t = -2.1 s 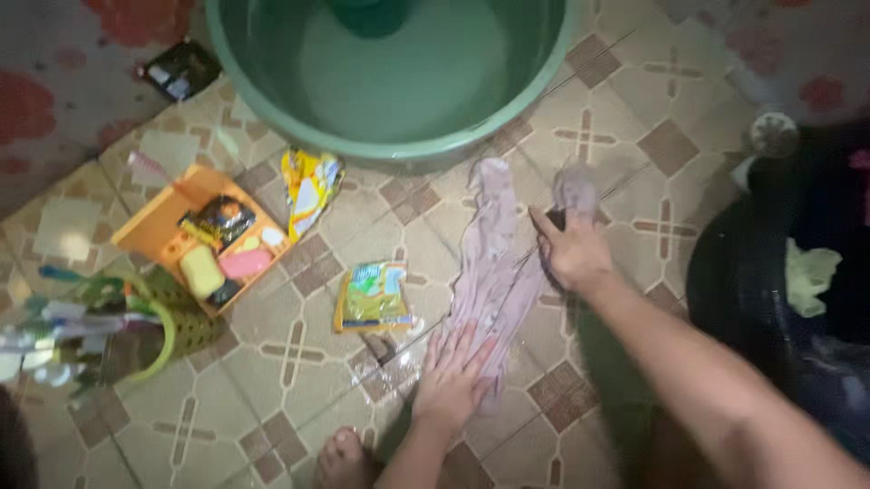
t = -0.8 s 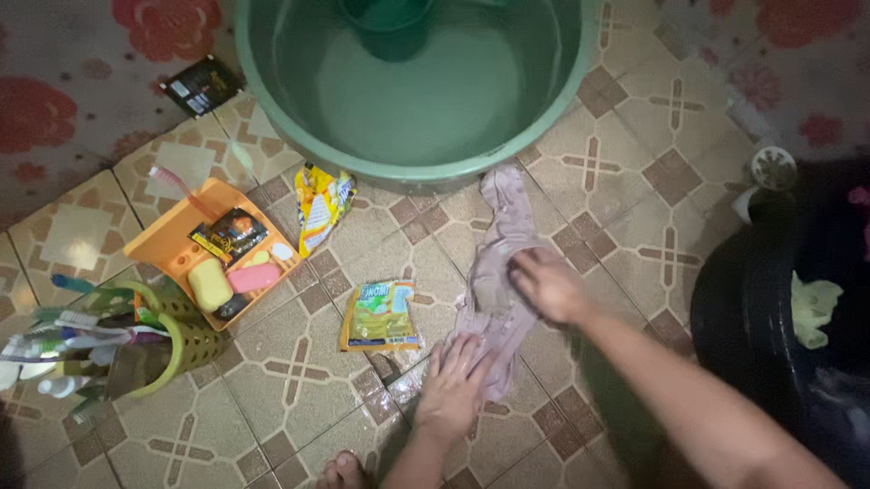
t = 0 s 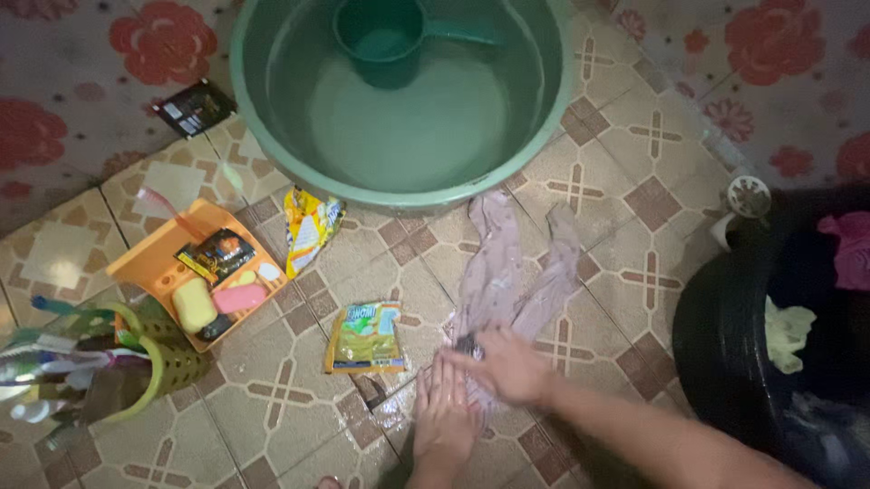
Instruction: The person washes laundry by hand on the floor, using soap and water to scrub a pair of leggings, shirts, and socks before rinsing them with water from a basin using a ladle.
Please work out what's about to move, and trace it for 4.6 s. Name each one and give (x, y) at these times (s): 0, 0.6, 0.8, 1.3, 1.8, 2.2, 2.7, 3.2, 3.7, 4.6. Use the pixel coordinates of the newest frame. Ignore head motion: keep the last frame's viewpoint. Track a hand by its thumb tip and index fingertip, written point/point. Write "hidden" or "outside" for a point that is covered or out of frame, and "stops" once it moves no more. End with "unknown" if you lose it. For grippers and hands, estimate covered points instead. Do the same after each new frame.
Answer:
lilac leggings: (496, 302) (476, 312) (475, 291) (462, 327) (468, 322) (533, 322) (502, 309) (492, 294) (531, 318) (610, 442)
dark scrub brush: (470, 349) (571, 261) (468, 304) (468, 286) (575, 269) (596, 308) (559, 283) (506, 294) (636, 294) (636, 294)
left hand: (478, 402)/(454, 358) (439, 368)/(424, 337) (463, 352)/(439, 311) (467, 357)/(440, 316) (464, 365)/(446, 321) (530, 295)/(544, 291) (476, 375)/(487, 329) (482, 385)/(493, 342) (523, 320)/(533, 314) (573, 393)/(603, 403)
right hand: (489, 331)/(461, 309) (549, 259)/(547, 229) (456, 311)/(438, 285) (469, 309)/(473, 305) (559, 272)/(548, 243) (602, 297)/(613, 269) (577, 272)/(574, 238) (487, 307)/(493, 286) (559, 262)/(558, 276) (643, 368)/(605, 340)

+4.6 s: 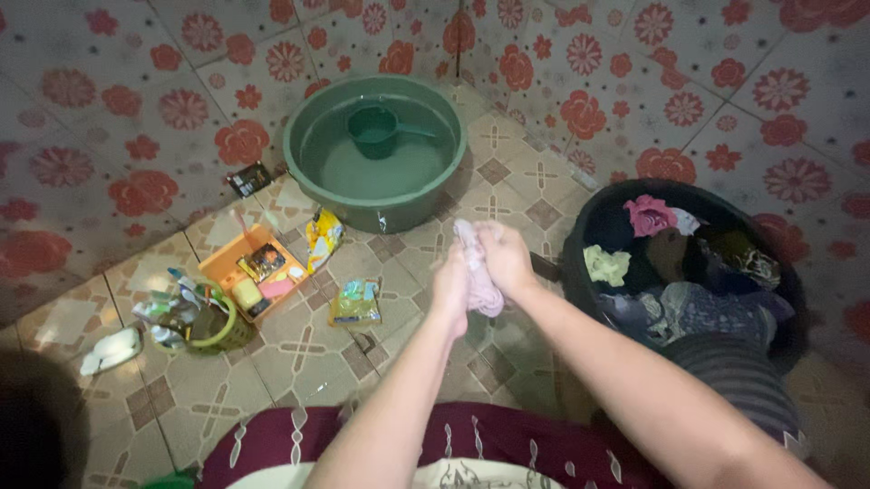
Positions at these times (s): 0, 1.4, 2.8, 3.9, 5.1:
lilac leggings: (477, 272) (458, 233) (480, 263) outside hidden
left hand: (454, 245)/(471, 254) (481, 247)/(482, 232) (511, 285)/(506, 290) outside (568, 242)/(566, 218)
right hand: (479, 229)/(471, 230) (486, 210)/(490, 190) (465, 246)/(466, 243) outside (554, 254)/(567, 211)

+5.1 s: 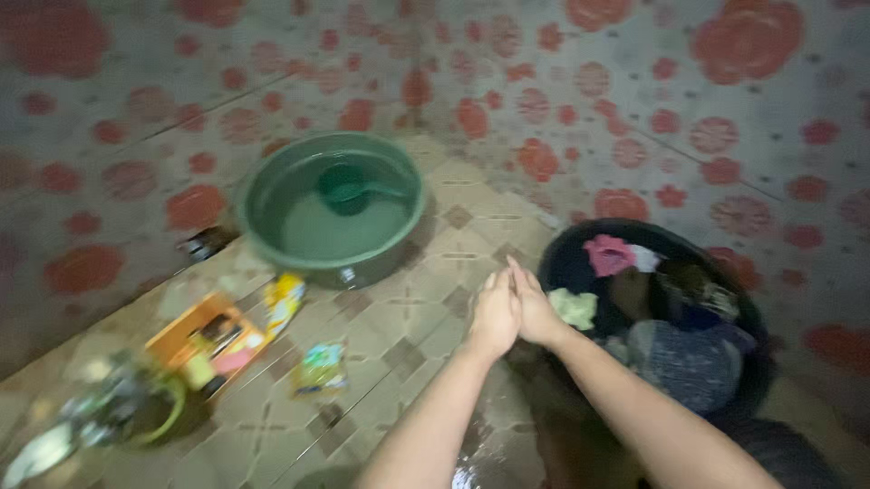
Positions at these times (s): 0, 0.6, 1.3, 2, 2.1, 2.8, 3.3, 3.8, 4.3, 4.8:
pale yellow tank top: (572, 308) (572, 314) (564, 314) (483, 296) (460, 302) (408, 291) (432, 308) (420, 278) (419, 301) (408, 291)
left hand: (511, 295)/(509, 270) (549, 344)/(554, 319) (557, 340)/(563, 314) (460, 300)/(442, 299) (432, 298)/(414, 296) (396, 262)/(386, 228) (425, 293)/(401, 287) (385, 264)/(391, 262) (400, 291)/(391, 263) (323, 267)/(332, 277)
right hand: (505, 304)/(514, 260) (564, 340)/(566, 328) (562, 338)/(565, 333) (514, 292)/(527, 286) (493, 296)/(507, 294) (427, 301)/(415, 302) (423, 254)/(419, 247) (431, 251)/(425, 252) (437, 240)/(429, 237) (479, 263)/(475, 267)

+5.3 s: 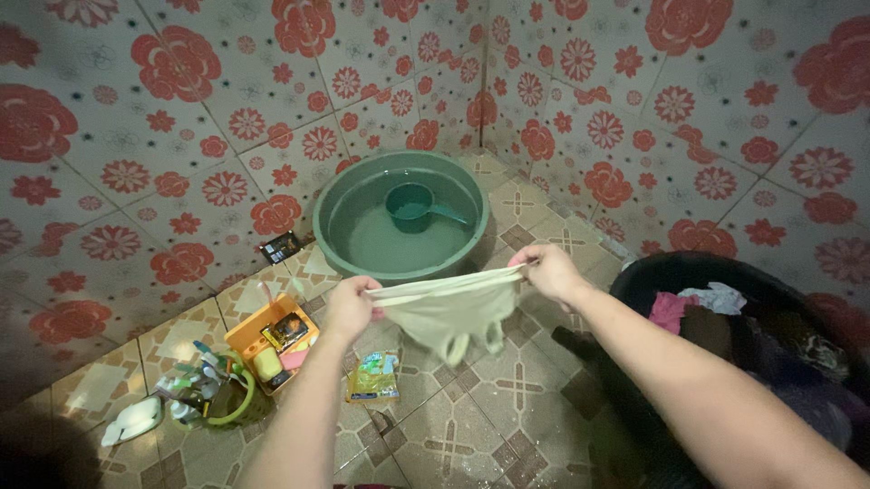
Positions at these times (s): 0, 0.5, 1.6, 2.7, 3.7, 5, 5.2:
pale yellow tank top: (451, 312) (449, 378) (442, 374) stops
pink printed T-shirt: (669, 311) (669, 311) (649, 313) (466, 321) (471, 312) (481, 343) (496, 297)
left hand: (368, 296)/(381, 291) (465, 342)/(462, 323) (622, 341)/(619, 308) (465, 311)/(442, 310) (451, 253)/(468, 264) (406, 338)/(402, 330) (424, 274)/(424, 263)
right hand: (522, 269)/(510, 269) (562, 318)/(538, 306) (627, 317)/(643, 332) (521, 257)/(518, 259) (515, 283)/(498, 270) (564, 293)/(564, 287) (589, 255)/(587, 248)

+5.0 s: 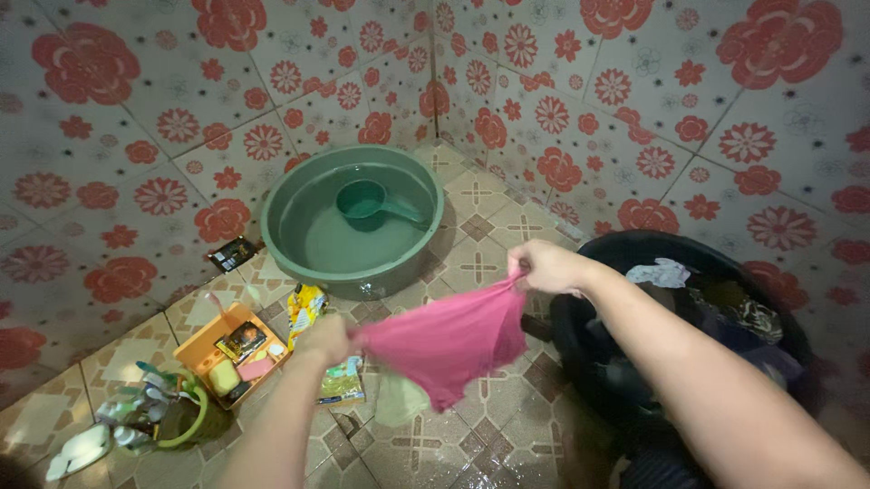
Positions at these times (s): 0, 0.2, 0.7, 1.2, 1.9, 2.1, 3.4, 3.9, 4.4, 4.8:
dark scrub brush: (537, 327) (537, 327) (537, 327) (537, 327) (537, 327) (537, 327) (537, 327) (537, 327) (530, 317) (474, 343)
pink printed T-shirt: (446, 342) (458, 296) (474, 342) stops
yellow-green detergent packet: (341, 382) (341, 382) (341, 382) (341, 382) (341, 382) (336, 383) (402, 366) (355, 336) stops
left hand: (364, 345)/(360, 337) (376, 279)/(376, 268) (419, 420)/(428, 416) (373, 342)/(375, 328) (373, 359)/(358, 334) (359, 382)/(365, 361) (415, 349)/(416, 348) (431, 377)/(443, 356) (466, 384)/(470, 355) (452, 387)/(452, 357)
right hand: (514, 288)/(514, 282) (537, 249)/(534, 242) (542, 331)/(511, 319) (445, 327)/(423, 309) (405, 362)/(384, 336) (418, 354)/(395, 330) (434, 335)/(436, 328) (475, 344)/(468, 318) (528, 323)/(530, 304) (468, 342)/(472, 324)

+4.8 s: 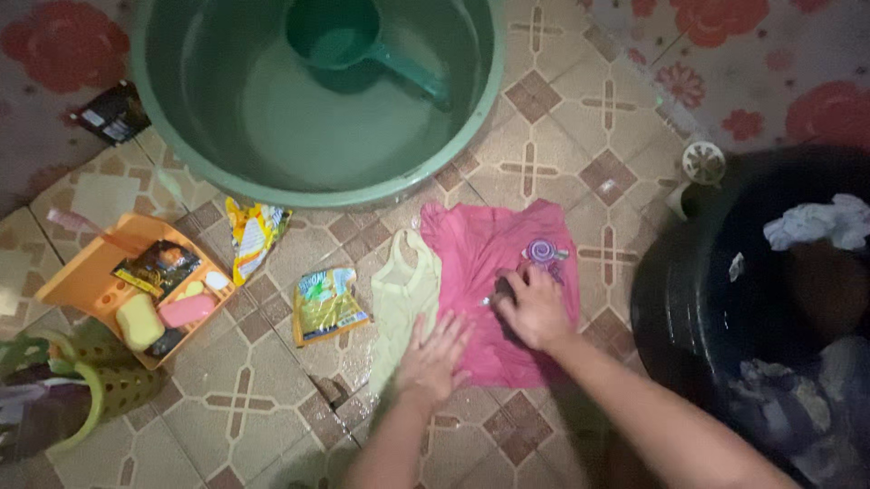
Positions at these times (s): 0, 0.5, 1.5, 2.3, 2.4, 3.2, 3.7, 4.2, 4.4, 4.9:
dark scrub brush: (507, 302) (500, 302) (453, 309) (412, 312) (445, 252) (470, 270) (549, 196) (518, 196) (479, 213) (436, 295)
pale yellow tank top: (404, 306) (404, 306) (404, 306) (397, 305) (411, 302) (427, 264) (425, 263) (425, 263) (425, 263) (433, 249)
pink printed T-shirt: (498, 288) (495, 288) (499, 297) (510, 285) (504, 299) (514, 294) (514, 293) (482, 287) (457, 291) (489, 251)
left hand: (474, 371)/(474, 321) (466, 372)/(461, 325) (459, 393)/(457, 347) (459, 402)/(456, 363) (457, 393)/(459, 353) (452, 378)/(453, 337) (455, 373)/(456, 333) (449, 356)/(447, 343) (435, 336)/(416, 299) (460, 343)/(438, 308)
right hand: (498, 299)/(505, 271) (486, 307)/(482, 287) (473, 288)/(473, 281) (414, 321)/(395, 303) (426, 278)/(423, 262) (468, 271)/(458, 255) (535, 210)/(535, 183) (513, 188)/(521, 164) (478, 206)/(478, 198) (436, 278)/(416, 260)

